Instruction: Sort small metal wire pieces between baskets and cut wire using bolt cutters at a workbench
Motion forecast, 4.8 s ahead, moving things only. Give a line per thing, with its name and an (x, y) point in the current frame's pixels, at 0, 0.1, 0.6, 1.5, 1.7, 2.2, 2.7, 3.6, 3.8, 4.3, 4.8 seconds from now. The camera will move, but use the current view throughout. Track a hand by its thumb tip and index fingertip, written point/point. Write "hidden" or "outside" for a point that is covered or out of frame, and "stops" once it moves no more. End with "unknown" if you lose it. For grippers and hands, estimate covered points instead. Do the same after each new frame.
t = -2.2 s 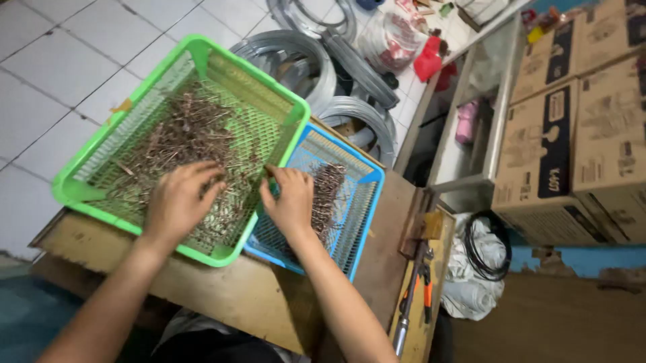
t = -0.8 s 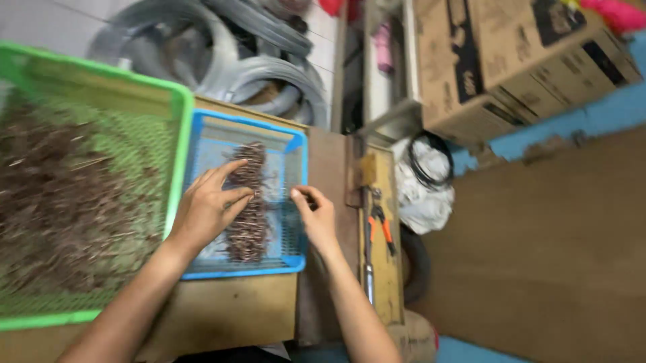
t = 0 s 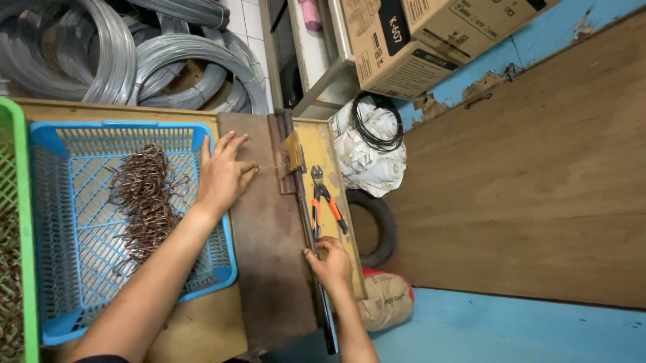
long metal press lever: (308, 227) (307, 225) (322, 221) (322, 223) (322, 223) (318, 223) (314, 223) stops
small copper wire piece: (268, 168) (272, 167) (271, 168) (275, 166) (277, 167) (285, 162) (288, 160) stops
left hand: (256, 173)/(255, 169) (258, 171)/(258, 166) (261, 169)/(258, 167) (268, 166)/(261, 161) (272, 168)/(265, 166) (286, 164)/(283, 164) (287, 162)/(285, 159) (289, 157)/(288, 158) (289, 160)/(288, 157) (295, 153)/(290, 156) (294, 157)/(289, 154)
right hand: (305, 252)/(316, 251) (306, 249)/(316, 249) (324, 244)/(333, 245) (323, 246)/(332, 247) (323, 246)/(332, 247) (319, 248)/(328, 249) (313, 248)/(322, 250) (320, 214)/(310, 255) (320, 214)/(312, 254) (313, 217)/(303, 255) (311, 219)/(300, 261)

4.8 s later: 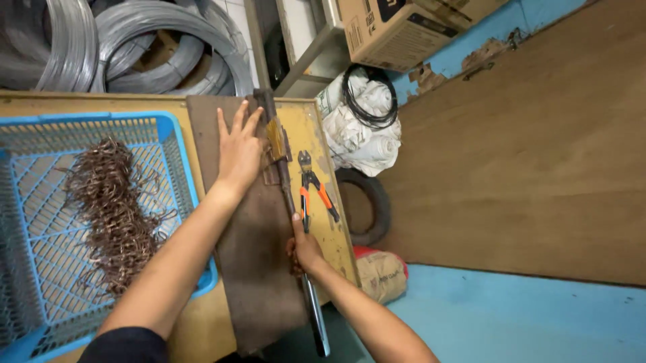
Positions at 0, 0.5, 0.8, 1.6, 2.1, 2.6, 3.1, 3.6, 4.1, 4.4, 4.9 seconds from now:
long metal press lever: (294, 218) (293, 217) (292, 218) (295, 220) (304, 225) (318, 222) (294, 222) (282, 219) stops
small copper wire piece: (268, 147) hidden hidden (267, 153) (267, 155) (268, 172) (251, 179) (192, 201) (108, 202) (107, 204) hidden
left hand: (272, 147)/(265, 143) (272, 146)/(266, 144) (272, 144)/(266, 143) (272, 146)/(264, 145) (265, 157)/(265, 152) (261, 179)/(261, 172) (240, 185)/(237, 178) (181, 204)/(182, 203) (93, 207)/(90, 202) (90, 210)/(89, 205) (82, 210)/(84, 204)
right hand: (293, 216)/(283, 259) (291, 217)/(285, 261) (292, 220)/(285, 262) (291, 231)/(300, 237) (300, 230)/(313, 232) (311, 221)/(321, 223) (292, 236)/(304, 238) (265, 220)/(277, 201) (129, 209)/(120, 199) (130, 207)/(119, 201) (145, 210)/(121, 203)

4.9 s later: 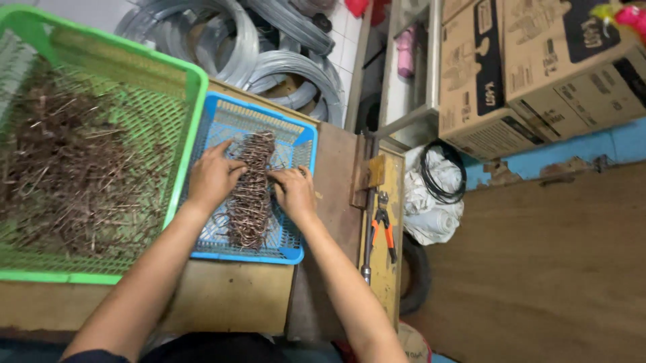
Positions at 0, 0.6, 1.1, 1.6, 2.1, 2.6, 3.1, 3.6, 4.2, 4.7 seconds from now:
long metal press lever: (368, 234) (368, 234) (368, 234) (368, 234) (368, 234) (368, 234) (369, 241) (371, 243) (387, 243) (383, 244)
small copper wire piece: hidden hidden hidden (115, 168) (241, 165) (328, 184) (354, 183) (356, 178) stops
left hand: (245, 170)/(247, 166) (129, 195)/(132, 189) (91, 205)/(86, 184) (99, 169)/(93, 160) (237, 177)/(238, 175) (315, 187)/(318, 183) (341, 182)/(342, 181) (344, 179)/(345, 175) (349, 175)/(344, 173) (354, 178)/(350, 177)
right hand: (277, 186)/(267, 175) (176, 169)/(174, 165) (114, 187)/(131, 182) (132, 174)/(128, 173) (244, 164)/(245, 160) (342, 180)/(338, 186) (365, 245)/(372, 251) (366, 262)/(373, 267) (384, 261)/(390, 264) (379, 263)/(386, 266)

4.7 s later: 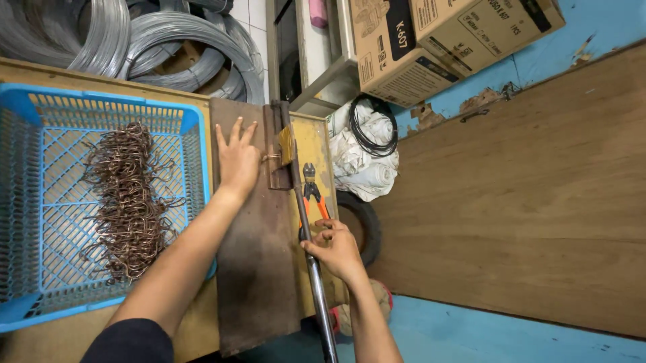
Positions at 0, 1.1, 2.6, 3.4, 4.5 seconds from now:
left hand: (262, 155)/(258, 155) (275, 155)/(274, 156) (281, 151)/(278, 154) (280, 153)/(277, 148) (279, 158)/(275, 153)
right hand: (304, 246)/(313, 246) (295, 248)/(303, 250) (298, 209)/(278, 249) (294, 209)/(276, 251) (293, 230)/(303, 231)

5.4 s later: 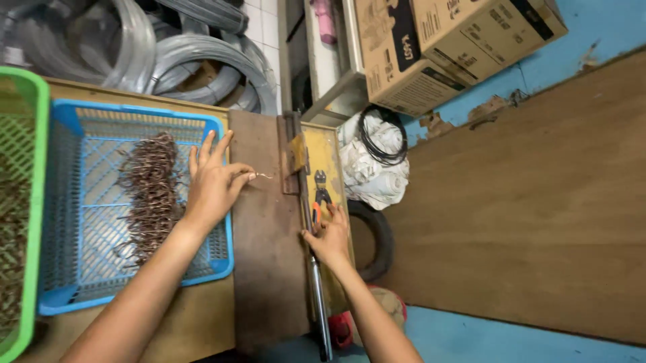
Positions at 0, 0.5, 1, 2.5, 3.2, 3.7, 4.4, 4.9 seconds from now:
small copper wire piece: (261, 175) (177, 161) (154, 150) hidden hidden hidden hidden hidden
left hand: (254, 177)/(254, 173) (166, 158)/(166, 159) (145, 154)/(143, 153) outside outside outside outside outside
right hand: (304, 233)/(316, 233) (230, 184)/(230, 163) (173, 162)/(158, 152) outside outside outside outside outside

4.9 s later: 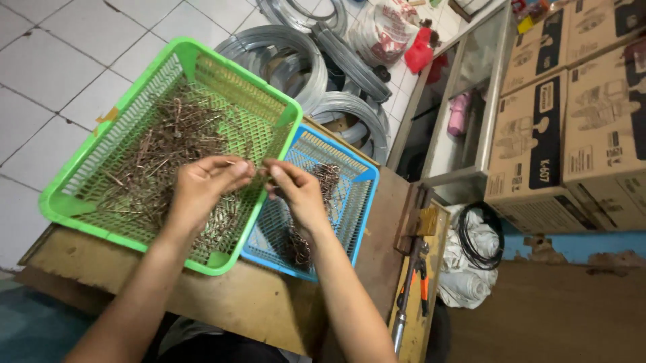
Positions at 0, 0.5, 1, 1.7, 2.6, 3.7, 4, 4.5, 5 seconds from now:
long metal press lever: (409, 277) (409, 277) (409, 277) (417, 290) (436, 295) (424, 293) (428, 294) (428, 290) (425, 288)
small copper wire piece: (258, 169) (359, 206) (396, 233) (413, 229) (406, 229) (416, 233) (420, 234) stops
left hand: (246, 164)/(244, 159) (347, 208)/(354, 207) (390, 230)/(396, 228) (403, 225)/(405, 222) (403, 225)/(401, 223) (413, 236)/(414, 232) (419, 232)/(419, 235) (429, 230)/(423, 232) (427, 228)/(426, 228)
right hand: (274, 170)/(267, 161) (368, 205)/(360, 206) (401, 235)/(396, 238) (406, 300)/(409, 307) (423, 314)/(427, 319) (410, 310)/(416, 317) (415, 304)/(405, 308) (434, 282)/(387, 298) (423, 281)/(394, 309)

